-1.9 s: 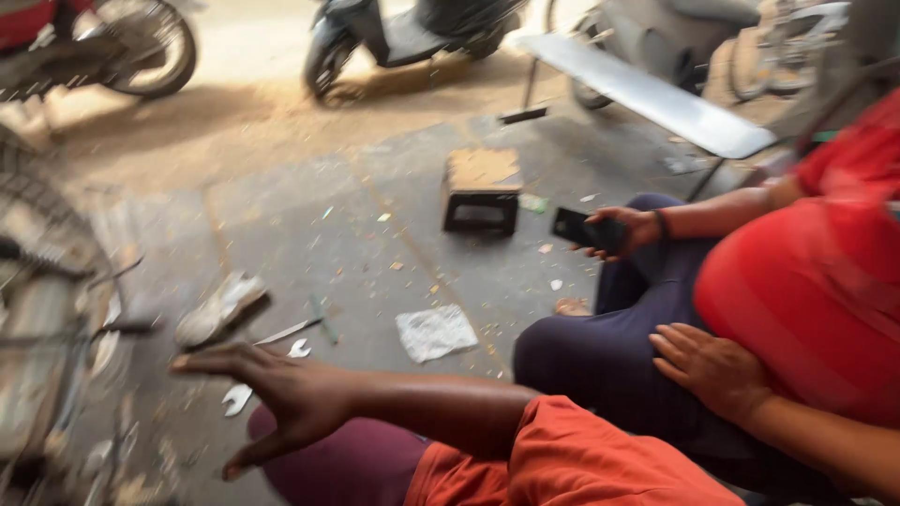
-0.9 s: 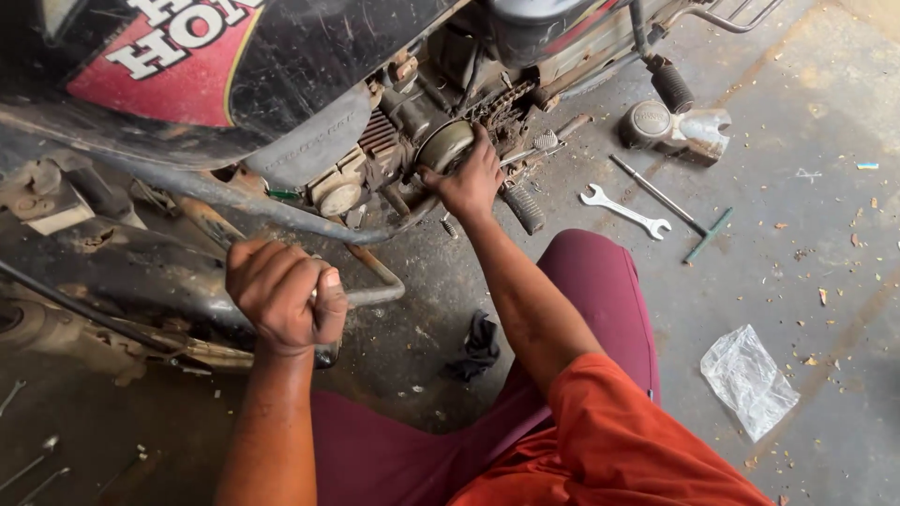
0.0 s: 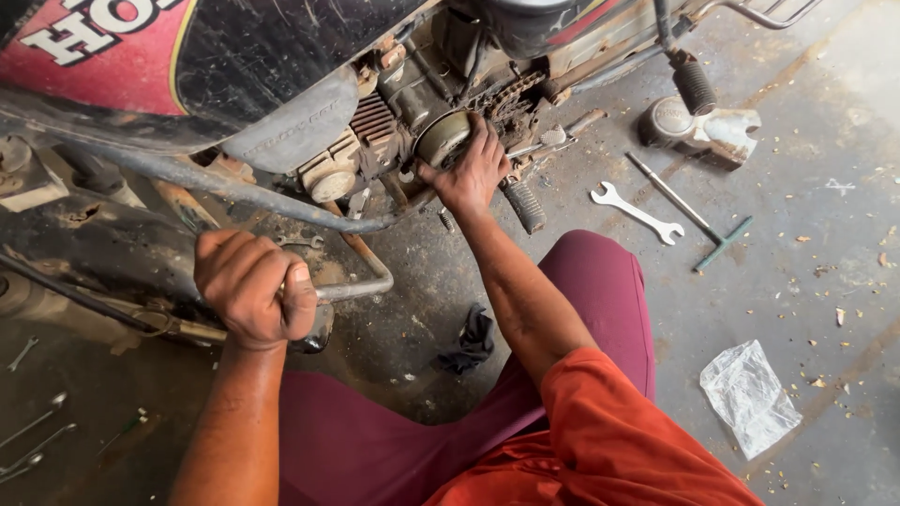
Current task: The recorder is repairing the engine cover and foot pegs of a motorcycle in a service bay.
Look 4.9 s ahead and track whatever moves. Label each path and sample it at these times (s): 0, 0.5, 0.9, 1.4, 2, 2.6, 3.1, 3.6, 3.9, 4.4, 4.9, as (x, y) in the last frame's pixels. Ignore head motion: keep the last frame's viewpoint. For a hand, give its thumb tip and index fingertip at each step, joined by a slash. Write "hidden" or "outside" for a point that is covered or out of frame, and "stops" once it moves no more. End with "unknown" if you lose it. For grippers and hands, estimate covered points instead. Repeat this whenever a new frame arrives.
left hand: (299, 262)/(294, 273) (308, 259)/(301, 268) (312, 252)/(303, 262) (312, 251)/(304, 261) (304, 251)/(302, 259) (303, 249)/(300, 260) (305, 242)/(299, 256) stops
right hand: (418, 173)/(478, 114) (423, 174)/(478, 114) (425, 171)/(478, 112) (425, 175)/(475, 112) (432, 175)/(484, 118) (425, 173)/(484, 120) (432, 181)/(476, 125) (427, 146)/(490, 119) (422, 174)/(471, 116) (421, 156)/(491, 121) (420, 167)/(463, 115)

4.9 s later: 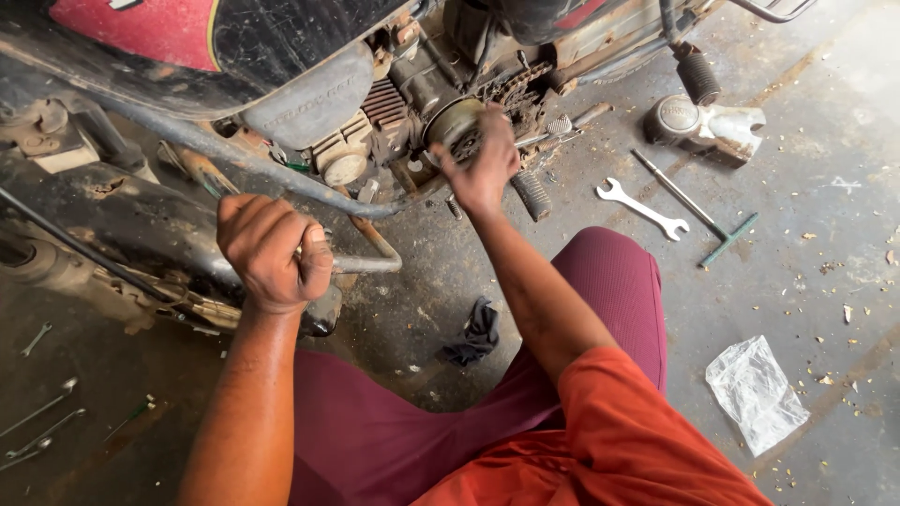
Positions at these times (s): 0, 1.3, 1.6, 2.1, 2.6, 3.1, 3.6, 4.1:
round metal flywheel: (456, 129) (455, 127) (461, 129) (462, 126) (466, 127) (466, 125) (471, 132) (477, 131)
left hand: (318, 222)/(311, 235) (320, 207)/(306, 227) (324, 205)/(309, 224) (320, 206)/(309, 226) (327, 208)/(312, 229) (320, 206)/(313, 227) (335, 203)/(323, 217) (331, 201)/(317, 225)
right hand: (433, 159)/(478, 108) (432, 156)/(492, 105) (447, 187)/(432, 165) (445, 137)/(506, 119) (427, 201)/(423, 180) (443, 143)/(506, 119) (446, 178)/(468, 149) (451, 156)/(514, 117)

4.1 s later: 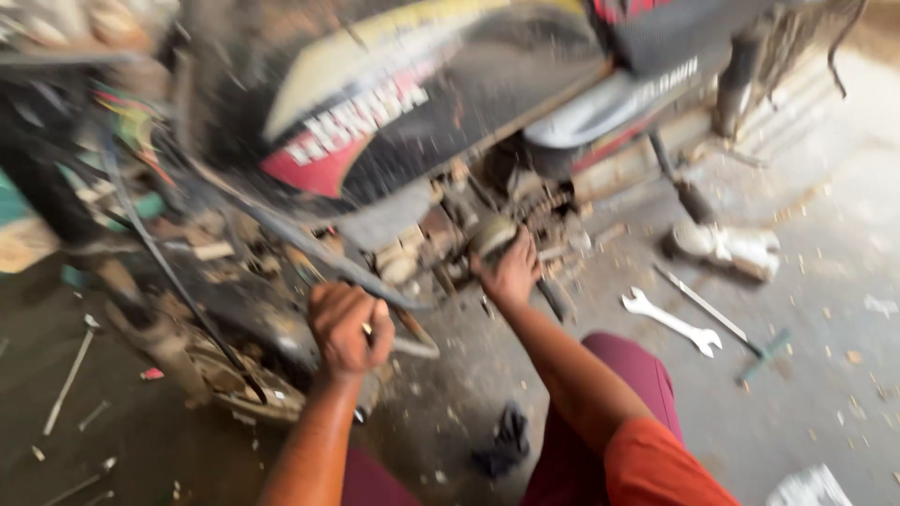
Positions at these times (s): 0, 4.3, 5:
round metal flywheel: (492, 238) (544, 216) (544, 216)
silver engine side cover: (723, 250) (758, 291) (603, 209)
left hand: (379, 302)/(366, 321) (563, 339)/(528, 296) (548, 285)/(508, 248)
right hand: (471, 259)/(523, 226) (803, 333)/(794, 331) (646, 235)/(645, 219)

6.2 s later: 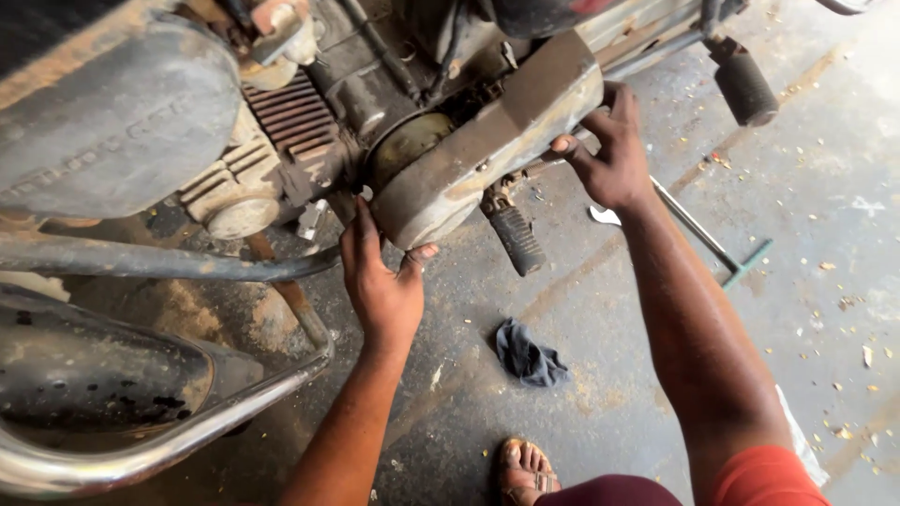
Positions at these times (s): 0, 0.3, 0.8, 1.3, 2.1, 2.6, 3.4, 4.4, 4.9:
silver engine side cover: (488, 143) (492, 147) (498, 144) (493, 144) (490, 150) (483, 152) (489, 138) (462, 154) (399, 156)
left hand: (435, 247)/(361, 197) (439, 245)/(375, 192) (446, 245)/(382, 189) (450, 247)/(388, 184) (456, 250)/(391, 191) (462, 237)/(388, 185) (439, 242)/(377, 188) (433, 241)/(408, 243) (414, 242)/(390, 247)
right hand: (549, 148)/(558, 117) (549, 154)/(570, 122) (566, 149)/(588, 115) (564, 144)/(571, 135) (582, 116)/(561, 106) (569, 135)/(566, 124) (531, 133)/(587, 66) (439, 248)/(437, 168) (517, 150)/(512, 158)

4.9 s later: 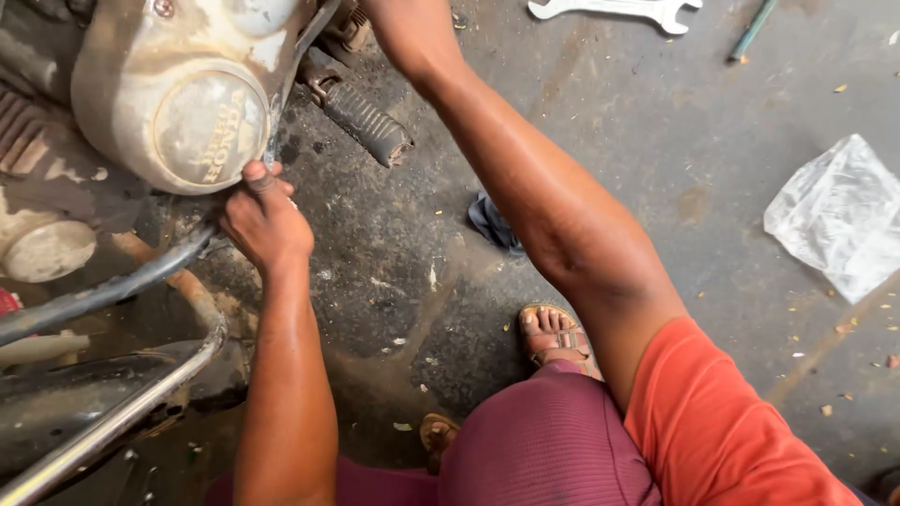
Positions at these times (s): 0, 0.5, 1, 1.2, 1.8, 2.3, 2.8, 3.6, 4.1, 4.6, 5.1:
silver engine side cover: (204, 63) (198, 38) (223, 21) (232, 25) (218, 24) (217, 25) (281, 16) (291, 59) (299, 53) (293, 41) (261, 18)
left hand: (251, 165)/(279, 173) (227, 159)/(160, 163) (242, 170)/(165, 165) (237, 177)/(174, 176) (236, 167)/(163, 177) (232, 164)/(171, 166) (304, 176)/(214, 172) (290, 211)/(221, 179) (297, 212)/(238, 177) (302, 193)/(220, 177) (279, 157)/(222, 166)
right hand: outside outside outside outside outside outside outside outside (372, 5)/outside outside outside

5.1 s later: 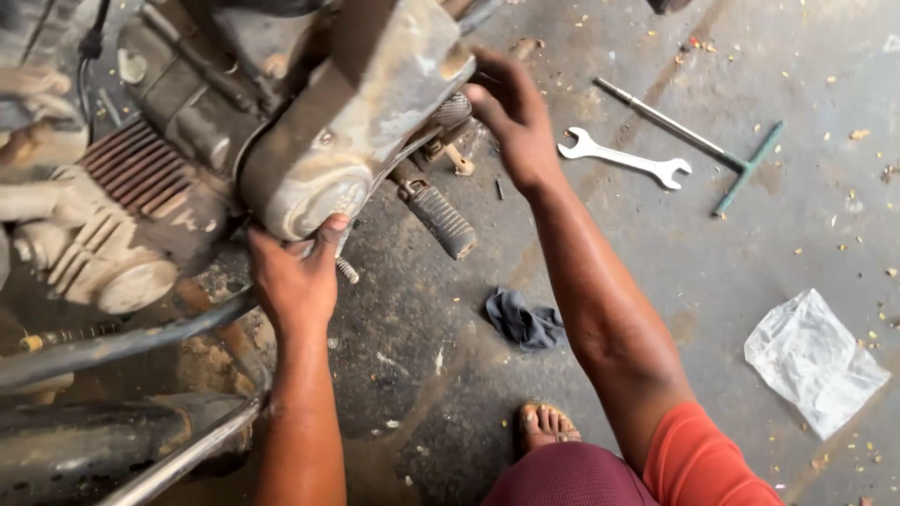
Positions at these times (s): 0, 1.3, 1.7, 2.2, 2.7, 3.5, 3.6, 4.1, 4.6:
silver engine side cover: (357, 115) (363, 117) (360, 134) (340, 126) (343, 114) (330, 130) (305, 141) (298, 180) (298, 180)
dark cloth rag: (523, 319) (523, 319) (523, 319) (523, 319) (523, 319) (479, 304) (493, 294) (431, 335) (434, 363)
left hand: (349, 223)/(283, 228) (355, 214)/(255, 196) (354, 218)/(283, 176) (350, 217)/(265, 179) (327, 203)/(247, 178) (314, 213)/(238, 172) (309, 211)/(225, 185) (447, 328)/(454, 319) (413, 339)/(430, 342)
right hand: (470, 94)/(476, 55) (463, 118)/(482, 68) (464, 128)/(478, 87) (462, 87)/(458, 76) (456, 88)/(451, 68) (491, 318)/(480, 287) (513, 335)/(482, 315) (450, 357)/(441, 338) (472, 219)/(484, 204)

